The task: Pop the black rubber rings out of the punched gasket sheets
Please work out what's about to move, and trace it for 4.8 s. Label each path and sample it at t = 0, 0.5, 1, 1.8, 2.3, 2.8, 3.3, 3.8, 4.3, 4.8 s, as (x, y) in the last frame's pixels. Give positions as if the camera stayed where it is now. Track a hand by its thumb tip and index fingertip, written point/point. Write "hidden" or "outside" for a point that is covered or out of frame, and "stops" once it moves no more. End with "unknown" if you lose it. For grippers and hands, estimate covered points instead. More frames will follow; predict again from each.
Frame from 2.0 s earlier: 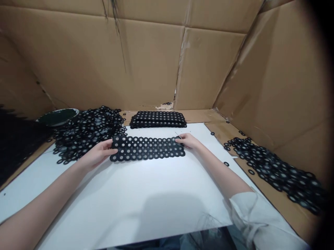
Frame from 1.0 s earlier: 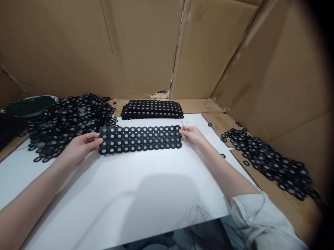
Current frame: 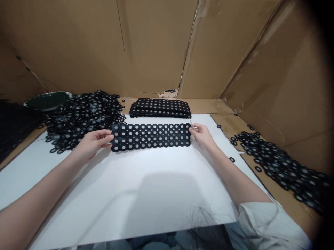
black punched rubber gasket sheet: (152, 136) (155, 139) (149, 141) (155, 139) (155, 139) (154, 139) (152, 139) (149, 140) (147, 143) (144, 142)
clear pink pen-like tool: (193, 124) (193, 128) (178, 133) (147, 143) (146, 143) (151, 143) (145, 151) (143, 152) (149, 140) (138, 160)
left hand: (116, 137)/(114, 135) (121, 141)/(117, 140) (121, 141)/(121, 140) (127, 146)/(122, 141) (129, 148)/(126, 143) (127, 150)/(127, 145) (130, 151)/(129, 145) (127, 154)/(128, 147) (127, 158)/(129, 149) (123, 159)/(127, 148)
right hand: (189, 129)/(189, 130) (190, 129)/(190, 131) (171, 114)/(163, 118) (139, 143)/(139, 142) (139, 142)/(141, 140) (143, 143)/(146, 141) (139, 149)/(140, 147) (134, 149)/(133, 147) (141, 139)/(137, 142) (125, 160)/(122, 155)

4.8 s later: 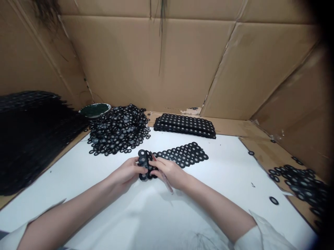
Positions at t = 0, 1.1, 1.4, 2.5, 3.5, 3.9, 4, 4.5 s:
black punched rubber gasket sheet: (170, 158) (171, 160) (171, 161) (173, 177) (179, 176) (177, 175) (177, 174) (175, 176)
clear pink pen-like tool: (163, 175) (287, 188) (230, 158) (176, 164) (169, 173) (163, 179) (165, 177) (278, 164)
left hand: (150, 172)/(154, 161) (146, 162)/(148, 159) (147, 161)/(149, 159) (147, 164)/(148, 161) (154, 167)/(153, 161) (152, 166)/(153, 161) (153, 167)/(152, 163) (151, 158)/(151, 162)
right hand: (151, 173)/(148, 167) (288, 181)/(299, 189) (218, 154)/(218, 148) (165, 163)/(164, 163) (161, 167)/(160, 167) (156, 168)/(155, 168) (153, 168)/(153, 170) (283, 155)/(280, 153)

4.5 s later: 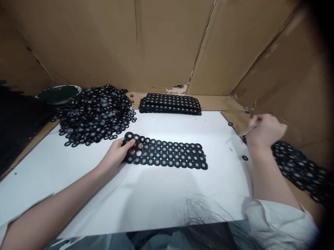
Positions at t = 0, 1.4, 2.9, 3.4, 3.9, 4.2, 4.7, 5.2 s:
black punched rubber gasket sheet: (165, 153) (160, 141) (166, 148) (168, 146) stops
clear pink pen-like tool: (249, 129) (212, 134) (181, 138) (154, 140) (150, 143) (155, 142) (159, 140) (157, 144)
left hand: (138, 140)/(140, 144) (128, 134)/(127, 131) (135, 138)/(135, 136) (134, 136)/(133, 140) (133, 139)/(134, 142) (134, 141)/(132, 138) (134, 150)/(132, 141) (134, 150)/(131, 141)
right hand: (254, 121)/(252, 120) (200, 132)/(204, 132) (165, 132)/(156, 134) (144, 137)/(147, 136) (143, 137)/(145, 138) (146, 140)/(149, 140) (146, 141)/(150, 140) (145, 145)/(148, 143)

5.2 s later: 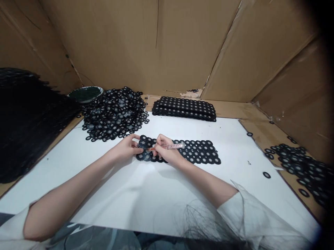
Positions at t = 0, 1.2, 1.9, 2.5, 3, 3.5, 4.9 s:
clear pink pen-like tool: (168, 147) (162, 153) (160, 161) (170, 157) (172, 143) (168, 147) (169, 145)
left hand: (145, 150)/(143, 141) (146, 150)/(144, 140) (146, 156)/(144, 138) (150, 157)/(146, 147) (150, 148)/(147, 149) (149, 147)/(146, 150) (150, 143)/(147, 145)
right hand: (156, 147)/(159, 145) (152, 149)/(156, 149) (150, 155)/(154, 154) (157, 155)/(162, 155) (160, 139)/(164, 141) (158, 146)/(162, 146) (158, 142)/(162, 142)

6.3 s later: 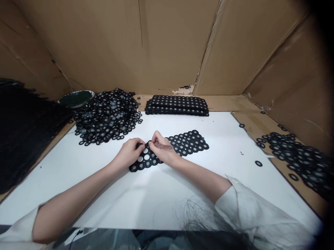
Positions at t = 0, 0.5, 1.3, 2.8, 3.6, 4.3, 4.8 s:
black punched rubber gasket sheet: (171, 148) (171, 147) (167, 143) (163, 149) (165, 148) (167, 149) (168, 149)
clear pink pen-like tool: (162, 146) (161, 146) (169, 153) (167, 138) (165, 149) (168, 150) (165, 155)
left hand: (145, 145)/(146, 146) (147, 146)/(147, 148) (143, 157)/(143, 139) (146, 142)/(146, 142) (147, 148)/(145, 140) (146, 153)/(140, 155) (148, 155)/(143, 159)
right hand: (152, 143)/(154, 143) (151, 142)/(153, 143) (155, 154)/(158, 153) (155, 135)/(153, 142) (152, 145)/(154, 151) (155, 148)/(159, 156) (153, 149)/(157, 155)

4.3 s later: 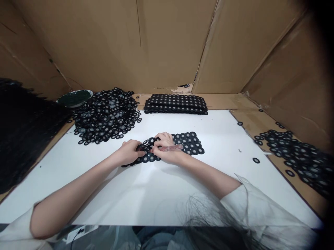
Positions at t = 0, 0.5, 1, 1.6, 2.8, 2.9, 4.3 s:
black punched rubber gasket sheet: (166, 147) (167, 147) (164, 141) (164, 141) (161, 142) (161, 143) (160, 146)
clear pink pen-like tool: (167, 148) (164, 153) (171, 158) (165, 152) (169, 147) (170, 148) (167, 145)
left hand: (145, 152)/(140, 153) (147, 153)/(143, 157) (143, 150)/(141, 148) (145, 155)/(144, 147) (148, 148)/(145, 150) (148, 148)/(145, 150) (149, 145)/(145, 148)
right hand: (154, 147)/(158, 154) (152, 147)/(156, 153) (152, 149)/(154, 156) (150, 149)/(154, 156) (157, 143)/(159, 153) (156, 143)/(158, 154) (152, 140)/(155, 149)

